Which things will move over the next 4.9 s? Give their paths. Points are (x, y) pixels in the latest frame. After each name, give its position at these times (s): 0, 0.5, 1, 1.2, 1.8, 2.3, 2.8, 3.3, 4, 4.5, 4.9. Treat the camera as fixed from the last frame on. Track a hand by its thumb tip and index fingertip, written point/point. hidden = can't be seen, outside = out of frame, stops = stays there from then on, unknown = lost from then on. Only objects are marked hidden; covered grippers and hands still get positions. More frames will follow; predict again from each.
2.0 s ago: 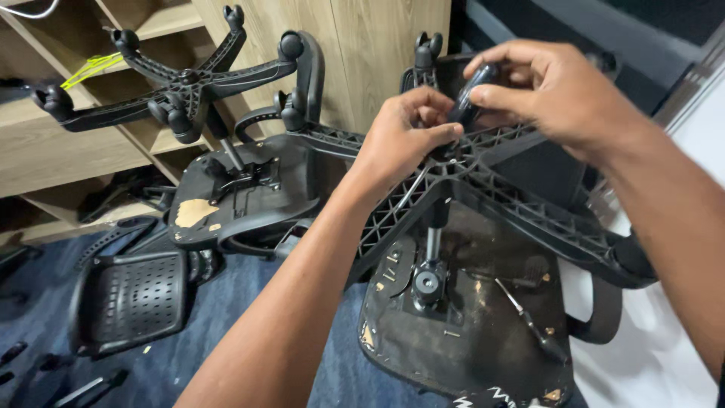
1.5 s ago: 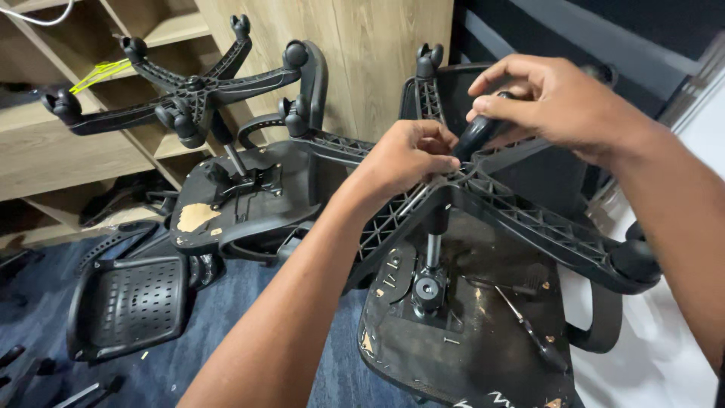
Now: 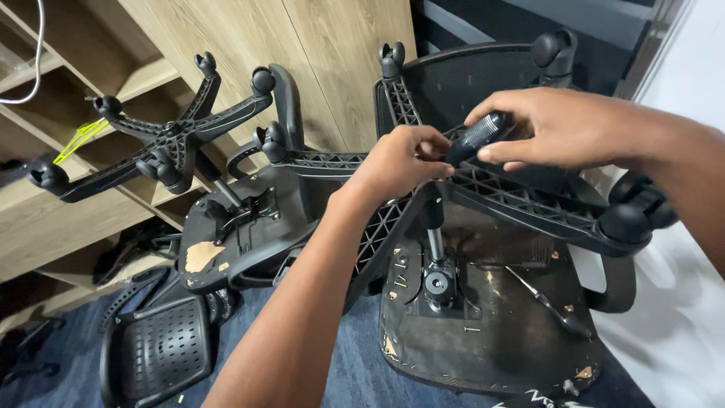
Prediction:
left hand: (448, 174)/(447, 149) (447, 170)/(440, 148) (449, 166)/(441, 145) (449, 177)/(440, 149) (448, 177)/(440, 146) (440, 169)/(447, 147) (445, 160)/(442, 140) (447, 169)/(441, 148) (445, 170)/(437, 143) (448, 171)/(439, 144) (444, 165)/(443, 143)
right hand: (481, 157)/(475, 130) (479, 138)/(465, 113) (475, 125)/(462, 115) (485, 112)/(508, 135) (471, 120)/(482, 132) (471, 125)/(479, 135) (462, 136)/(444, 117) (461, 112)/(482, 138) (459, 136)/(452, 112) (460, 115)/(488, 144) (464, 122)/(466, 126)

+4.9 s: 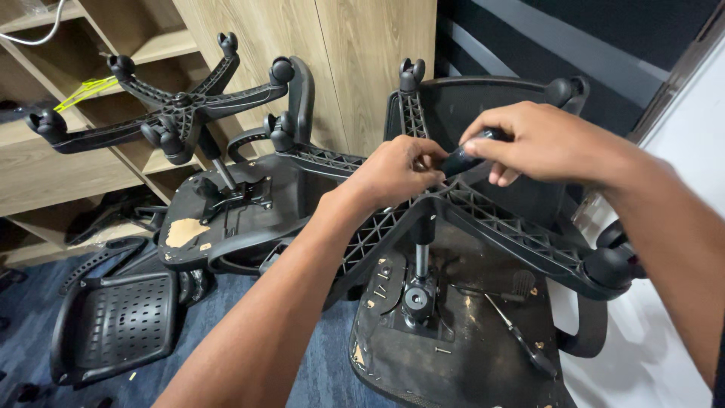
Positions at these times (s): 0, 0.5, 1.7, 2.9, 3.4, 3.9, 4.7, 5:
black-handled screwdriver: (454, 163) (446, 164) (436, 162) stops
left hand: (441, 183)/(443, 162) (439, 190)/(434, 160) (433, 192)/(421, 160) (430, 192)/(426, 165) (429, 191)/(420, 164) (430, 191)/(421, 165) (430, 184)/(428, 161) (423, 189)/(419, 170)
right hand: (465, 144)/(467, 149) (459, 145)/(468, 155) (452, 132)/(480, 145) (445, 140)/(455, 148) (443, 123)/(461, 150) (452, 134)/(474, 156) (453, 152)/(439, 142) (453, 139)/(470, 151)

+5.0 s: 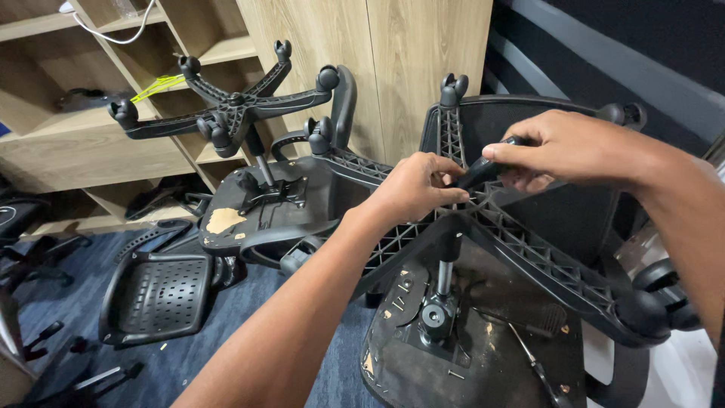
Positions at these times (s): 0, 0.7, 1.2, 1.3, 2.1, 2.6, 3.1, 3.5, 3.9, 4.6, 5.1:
black-handled screwdriver: (470, 178) (468, 177) (472, 183) (471, 181) (464, 178) (462, 173) (464, 173) (466, 171) (462, 171) (461, 169) (458, 167)
left hand: (459, 202)/(457, 182) (460, 197)/(449, 176) (461, 201)/(459, 179) (459, 199)/(459, 179) (454, 203)/(453, 172) stops
right hand: (496, 155)/(513, 169) (482, 152)/(478, 152) (490, 139)/(502, 164) (482, 159)/(478, 148) (487, 147)/(502, 157) (484, 142)/(508, 165) (484, 146)/(505, 156) (476, 145)/(494, 155) (472, 148)/(488, 152) (470, 151)/(458, 132) (476, 134)/(461, 135)

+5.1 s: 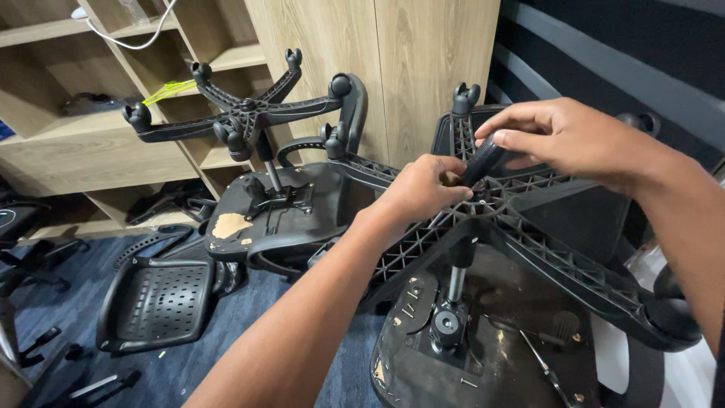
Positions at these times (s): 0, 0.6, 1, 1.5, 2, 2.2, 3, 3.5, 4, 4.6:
left hand: (466, 198)/(467, 178) (465, 196)/(465, 174) (470, 197)/(468, 177) (471, 194)/(468, 175) (469, 197)/(465, 177) (469, 198)/(464, 177) (471, 202)/(465, 171) (470, 197)/(464, 166) stops
right hand: (495, 138)/(478, 139) (494, 155)/(475, 139) (489, 143)/(495, 143) (489, 143)/(486, 140) (487, 146)/(481, 146) (489, 146)/(483, 147) (492, 151)/(483, 142) (496, 148)/(490, 141) (487, 151)/(485, 141) (507, 147)/(528, 157)

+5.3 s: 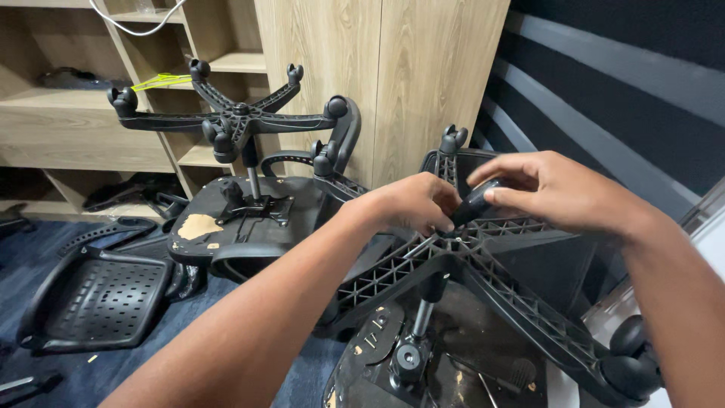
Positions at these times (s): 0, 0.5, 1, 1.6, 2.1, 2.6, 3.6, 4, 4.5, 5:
black-handled screwdriver: (462, 214) (469, 214) (480, 217) (484, 222) (484, 222) (483, 226) (484, 223) (491, 230) (489, 229) (484, 228)
left hand: (451, 232)/(463, 217) (458, 231)/(463, 209) (469, 240)/(458, 216) (468, 240)/(459, 219) (471, 243)/(465, 220) (472, 246)/(468, 222) (470, 244)/(470, 214) (478, 253)/(479, 218) (483, 246)/(479, 223) (472, 248)/(467, 222)
right hand: (484, 196)/(472, 187) (488, 208)/(470, 189) (488, 200)/(500, 212) (487, 205)/(500, 215) (487, 207)/(502, 221) (489, 207)/(510, 228) (504, 220)/(501, 209) (509, 222)/(500, 182) (516, 242)/(505, 209) (512, 235)/(502, 204)

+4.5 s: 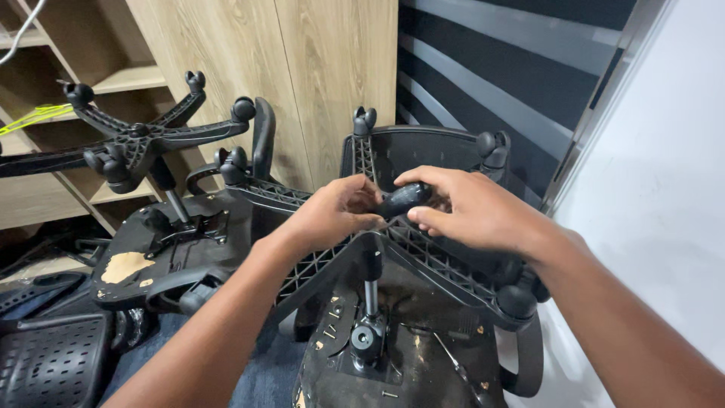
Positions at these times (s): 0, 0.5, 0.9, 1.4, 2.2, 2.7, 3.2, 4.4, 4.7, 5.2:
black-handled screwdriver: (389, 207) (381, 208) (389, 208) (386, 219) (384, 221) (394, 224) (388, 221) (369, 207) (368, 215) (370, 209)
left hand: (388, 225)/(384, 204) (380, 228)/(373, 205) (375, 231)/(374, 214) (371, 232)/(377, 214) (374, 236)/(380, 215) (377, 239)/(381, 219) (378, 243)/(381, 217) (363, 222)/(367, 213) (365, 217)/(380, 225) (363, 214)/(384, 215)
right hand: (406, 215)/(397, 186) (396, 210)/(388, 183) (390, 204)/(387, 163) (385, 192)/(393, 180) (405, 194)/(433, 228) (421, 199)/(443, 234) (403, 197)/(425, 234) (355, 197)/(362, 167) (377, 188)/(402, 209) (380, 205)/(378, 194)

